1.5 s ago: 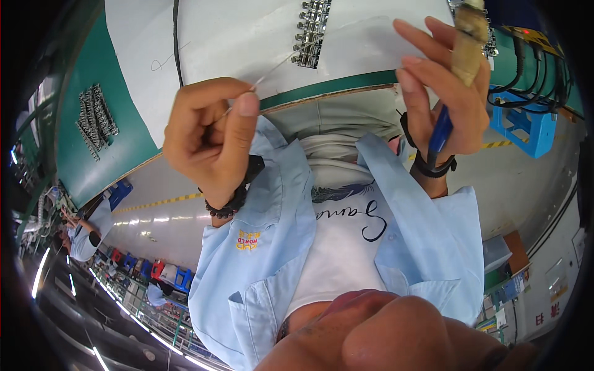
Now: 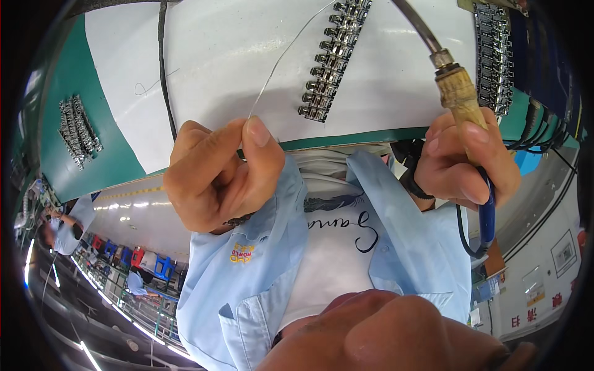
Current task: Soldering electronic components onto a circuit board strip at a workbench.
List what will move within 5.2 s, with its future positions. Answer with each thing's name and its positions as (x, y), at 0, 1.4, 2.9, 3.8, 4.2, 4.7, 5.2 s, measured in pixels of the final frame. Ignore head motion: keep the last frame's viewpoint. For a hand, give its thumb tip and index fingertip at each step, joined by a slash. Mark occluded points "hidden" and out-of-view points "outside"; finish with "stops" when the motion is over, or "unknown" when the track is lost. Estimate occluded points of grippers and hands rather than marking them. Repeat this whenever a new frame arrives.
soldering iron with blue handle: (461, 100) (497, 88) (448, 89) (470, 93) (460, 81) (457, 77) (457, 76)
thin silver solder wire: (265, 85) (224, 121) (260, 85) stops
left hand: (256, 114)/(248, 130) (218, 133)/(197, 143) (240, 106)/(216, 125) unknown
right hand: (475, 155)/(483, 102) (477, 158)/(502, 101) (456, 143)/(471, 89) (491, 166)/(500, 106) (499, 137)/(491, 82) (501, 127)/(484, 72) (511, 130)/(480, 66)

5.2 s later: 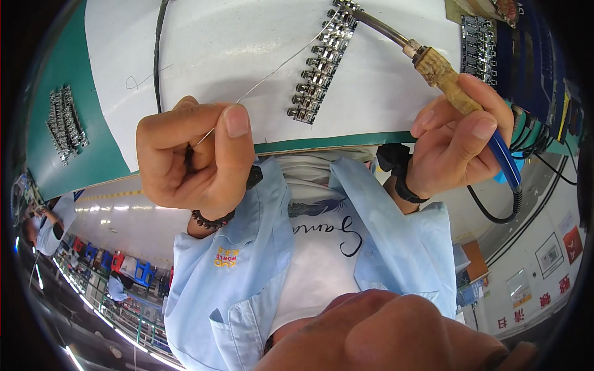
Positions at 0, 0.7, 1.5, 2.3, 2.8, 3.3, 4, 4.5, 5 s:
soldering iron with blue handle: (447, 84) (461, 104) (449, 84) (449, 102) (443, 95) (451, 102) (447, 94) (442, 90) (452, 117)
thin silver solder wire: (259, 83) (261, 88) (266, 76) (262, 85) (272, 78) (263, 86) (267, 79) (269, 75) (272, 81)
left hand: (239, 104)/(213, 117) (240, 105)/(213, 119) (245, 95)/(221, 108) (244, 102)/(216, 117) (251, 96)/(229, 109) (245, 102)/(222, 115) (250, 97)/(226, 107) (249, 93)/(226, 105) (254, 95)/(231, 108)
right hand: (498, 135)/(469, 75) (502, 150)/(483, 97) (498, 132)/(470, 78) (482, 154)/(475, 102) (478, 141)/(471, 95) (495, 160)/(479, 98) (501, 149)/(472, 84) (488, 138)/(469, 89) (490, 185)/(479, 109)

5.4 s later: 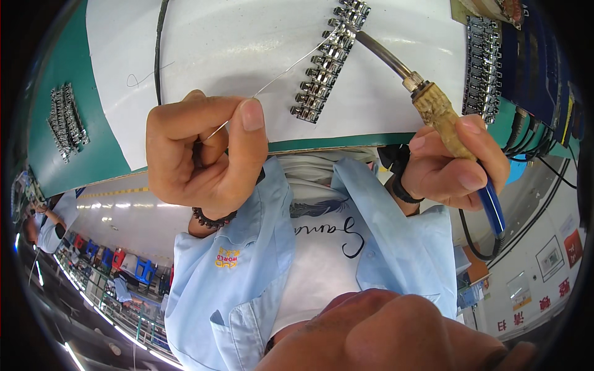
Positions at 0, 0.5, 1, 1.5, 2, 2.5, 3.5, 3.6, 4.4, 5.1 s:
soldering iron with blue handle: (442, 119) (490, 82) (379, 37) (377, 39) (396, 40) (413, 42) (442, 72) (432, 72) (439, 56) (446, 39)
thin silver solder wire: (272, 82) (249, 169) (311, 68) (320, 73) (311, 42) hidden (172, 172) (171, 174) hidden hidden
circuit board strip with metal components: (329, 59) (329, 59) (312, 54) (311, 51) (347, 45) stops
left hand: (255, 95)/(228, 109) (246, 103)/(236, 111) (318, 1)/(293, 21) (314, 13)/(286, 24) (297, 22)/(267, 45) (213, 67)/(217, 74) (307, 86)/(290, 88) (314, 86)/(297, 87) (277, 10)/(270, 18) (177, 38)/(178, 48)
right hand: (462, 194)/(473, 123) (470, 133)/(477, 78) (338, 72)/(352, 57) (337, 69)/(350, 68) (344, 78)/(365, 68) (357, 89)/(374, 65) (384, 77)/(407, 65) (381, 75)/(399, 64) (363, 51)/(370, 40) (401, 64)/(411, 63)

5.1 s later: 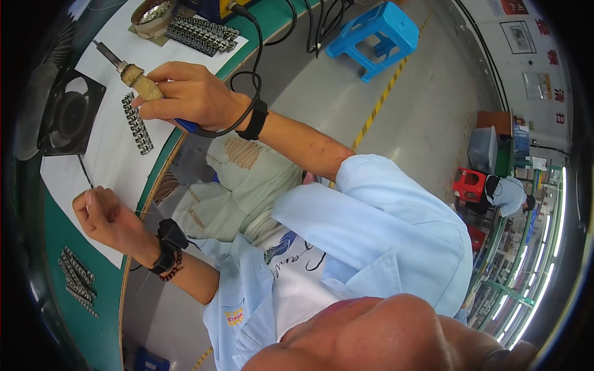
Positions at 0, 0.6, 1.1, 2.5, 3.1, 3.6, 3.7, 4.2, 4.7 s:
soldering iron with blue handle: (146, 88) (174, 67) (156, 86) (169, 103) (178, 96) (170, 114) (169, 117) (165, 117) (164, 117)
thin silver solder wire: hidden (118, 185) (121, 181) (123, 208) (130, 185) stops
left hand: (94, 194)/(98, 198) (114, 203)/(118, 216) (115, 200)/(118, 214) (117, 208)/(123, 223) (124, 205)/(126, 222) stops
right hand: (156, 116)/(146, 114) (173, 97)/(159, 99) (172, 114)/(167, 84) (186, 121)/(183, 92) (193, 110)/(192, 78) (182, 124)/(183, 94) (183, 127)/(181, 95) (179, 134)/(179, 96) (179, 130)/(175, 97)

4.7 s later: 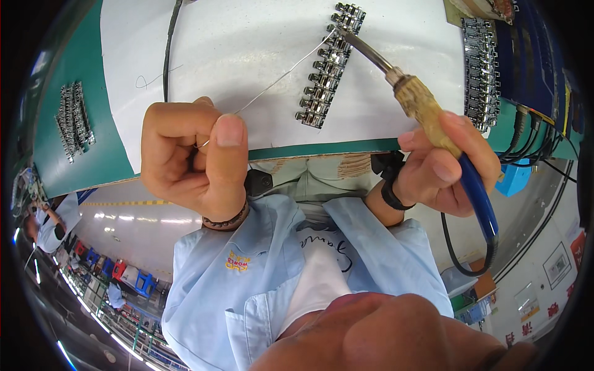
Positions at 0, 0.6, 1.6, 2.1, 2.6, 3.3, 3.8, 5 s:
soldering iron with blue handle: (424, 110) (439, 103) (448, 113) (436, 100) (449, 123) (437, 105) (455, 127) (445, 117)
right hand: (434, 179)/(458, 118) (478, 152)/(470, 108) (489, 162)/(479, 116) (477, 143)/(465, 103) (495, 178)/(479, 117) (476, 159)/(472, 108) (488, 178)/(480, 120) (498, 169)/(473, 112)

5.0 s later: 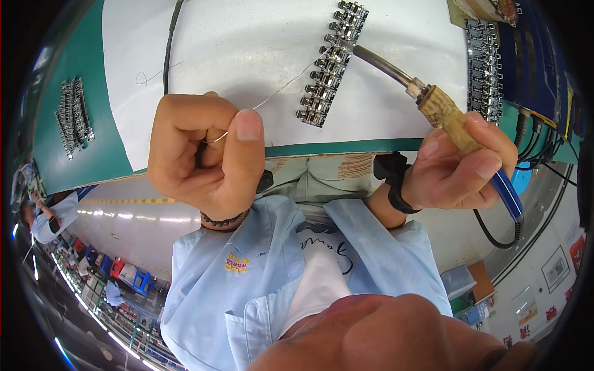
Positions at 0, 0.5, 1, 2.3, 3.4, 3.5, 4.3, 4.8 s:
soldering iron with blue handle: (448, 118) (439, 109) (458, 126) (450, 139) (432, 119) (432, 119) (430, 144) (421, 138)
left hand: (247, 108)/(225, 126) (251, 103)/(228, 121) (248, 102)/(228, 121) (256, 105)/(235, 120) (263, 101)/(244, 115) (264, 100)/(246, 113) (271, 100)/(252, 117) (271, 100)/(252, 116)
right hand: (501, 171)/(477, 113) (486, 155)/(476, 109) (499, 175)/(479, 117) (478, 215)/(480, 141) (479, 167)/(468, 118) (479, 168)/(468, 118) (475, 211)/(456, 149) (450, 221)/(443, 146)

